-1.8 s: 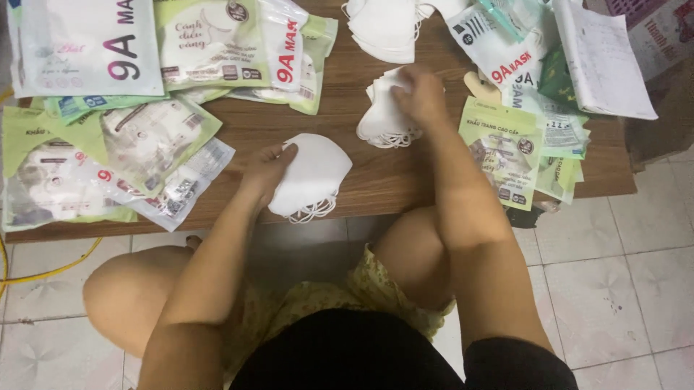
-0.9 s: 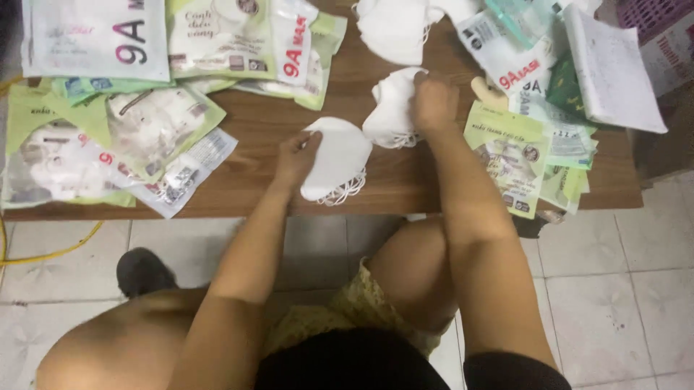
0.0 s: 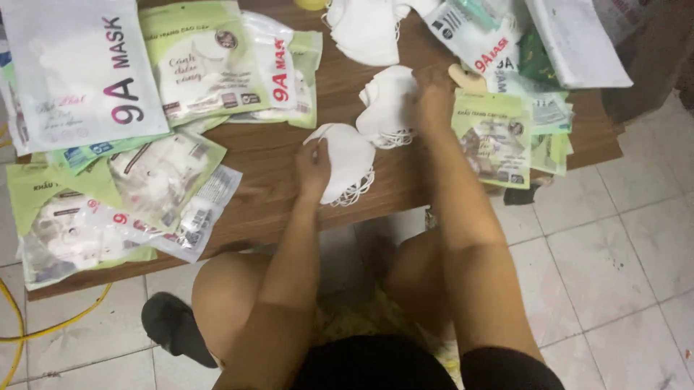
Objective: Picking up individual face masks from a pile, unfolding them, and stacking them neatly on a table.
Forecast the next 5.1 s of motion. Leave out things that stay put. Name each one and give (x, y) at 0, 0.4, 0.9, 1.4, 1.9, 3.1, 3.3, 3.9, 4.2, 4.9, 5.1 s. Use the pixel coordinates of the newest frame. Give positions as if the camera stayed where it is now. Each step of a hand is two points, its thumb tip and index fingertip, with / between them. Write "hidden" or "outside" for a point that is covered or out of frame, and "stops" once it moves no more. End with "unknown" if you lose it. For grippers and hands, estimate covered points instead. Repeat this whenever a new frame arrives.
stack of white face masks: (345, 161) (352, 145) (329, 130) stops
white folded face mask: (390, 102) (394, 88) (380, 99) (317, 142) (323, 127) (305, 124) (308, 128) hidden hidden hidden hidden
white folded face mask: hidden hidden hidden (397, 78) (397, 78) (374, 98) (351, 132) (324, 134) (304, 119) (291, 109) (291, 98)
left hand: (322, 138)/(320, 139) (324, 125)/(319, 127) (301, 109)/(303, 106) (293, 117)/(304, 117) (290, 117)/(297, 111) (286, 116)/(291, 110) (289, 111)/(295, 112) (286, 108)/(292, 105) (271, 105)/(277, 99) (261, 104)/(266, 97) (252, 101)/(257, 92)
right hand: (409, 92)/(414, 74) (402, 102)/(412, 80) (388, 84)/(391, 66) (322, 130)/(322, 112) (349, 102)/(352, 88) (386, 71)/(391, 63) (350, 99)/(354, 89) (332, 105)/(332, 103) (333, 133)/(338, 106) (338, 112)/(338, 109) (357, 117)/(354, 114)

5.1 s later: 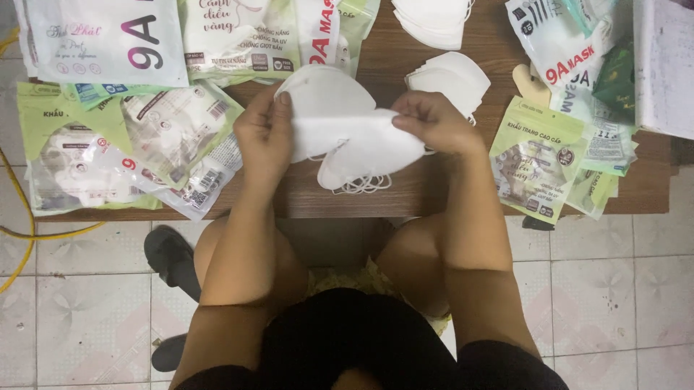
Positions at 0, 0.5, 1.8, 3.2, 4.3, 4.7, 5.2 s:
stack of white face masks: (351, 169) (351, 169) (346, 149) (321, 121) (331, 130) (325, 129) (308, 111)
white folded face mask: (323, 95) (312, 108) hidden hidden hidden hidden hidden
left hand: (279, 91)/(287, 80) (279, 91)/(287, 80) (332, 114)/(330, 96) (287, 114)/(299, 97) (304, 103)/(311, 96) (299, 98)/(306, 93) (301, 108)/(306, 95)
right hand: (392, 122)/(390, 117) (414, 137)/(408, 131) (365, 97)/(366, 92) (403, 105)/(403, 99) (357, 125)/(365, 106) (362, 124)/(365, 117) (432, 83)/(437, 78)

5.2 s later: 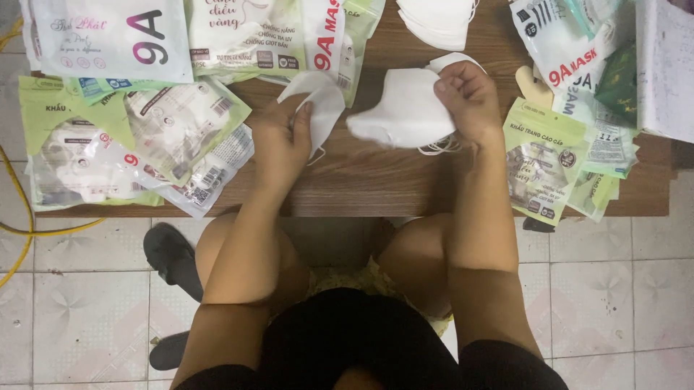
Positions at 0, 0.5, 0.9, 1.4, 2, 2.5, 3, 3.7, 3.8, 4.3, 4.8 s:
stack of white face masks: (314, 108) (350, 140) (349, 142) (352, 145) (342, 140) (344, 148) (351, 143) (354, 136) (351, 138) (354, 142) (338, 140)
left hand: (305, 107)/(310, 94) (327, 106)/(336, 108) (334, 114)/(338, 110) (322, 107)/(326, 107) (314, 100)/(326, 109) (323, 105)/(325, 111) (322, 102)/(332, 109) (314, 99)/(335, 104) (327, 103)/(336, 109) (344, 127)/(339, 85) (318, 112)/(319, 99)
right hand: (435, 84)/(440, 79) (375, 103)/(377, 97) (370, 105)/(370, 98) (377, 107)/(381, 100) (360, 103)/(359, 99) (352, 114)/(357, 102) (366, 101)/(368, 94) (374, 92)/(378, 80) (370, 96)/(373, 81) (355, 112)/(362, 96) (344, 114)/(343, 78)

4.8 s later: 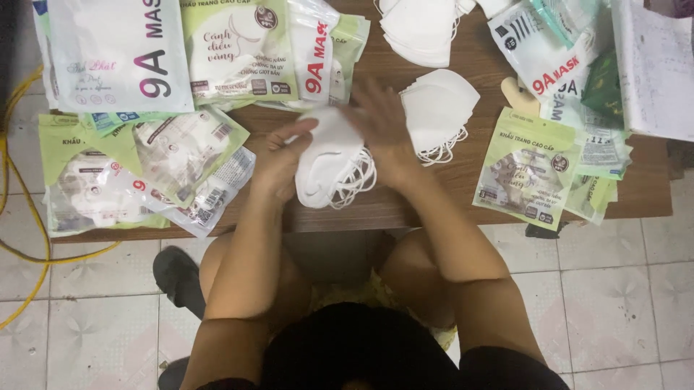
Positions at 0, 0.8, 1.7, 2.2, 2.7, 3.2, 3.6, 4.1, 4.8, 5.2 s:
stack of white face masks: (331, 158) (339, 148) (336, 154) (338, 172) (360, 129) (329, 166) (323, 171) stops
left hand: (311, 134)/(311, 121) (281, 120)/(316, 140) (317, 119)/(332, 128) (340, 152)/(337, 127) (314, 121)/(280, 103) (297, 109)/(312, 116) (300, 113)/(328, 126) (300, 114)/(330, 126) (297, 115)/(325, 119) (297, 118)/(327, 121)
right hand: (333, 134)/(329, 101) (346, 156)/(348, 148) (350, 146)/(343, 132) (343, 171)/(346, 127) (373, 123)/(385, 104) (331, 166)/(335, 144) (343, 160)/(334, 145) (339, 162)/(332, 139) (335, 177)/(335, 155) (333, 171)/(332, 152)

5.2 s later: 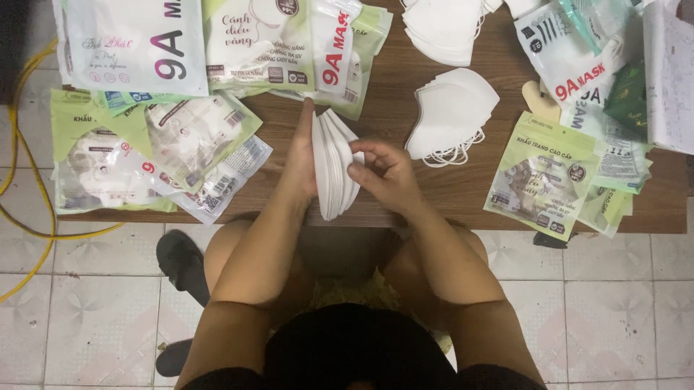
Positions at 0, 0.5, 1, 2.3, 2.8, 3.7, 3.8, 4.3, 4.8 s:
right hand: (347, 169)/(346, 149) (357, 161)/(353, 145) (354, 157)/(344, 145) (364, 149)/(353, 129) (344, 174)/(346, 143) (345, 180)/(345, 142) (345, 177)/(345, 142) (352, 175)/(350, 148) (348, 171)/(350, 143)

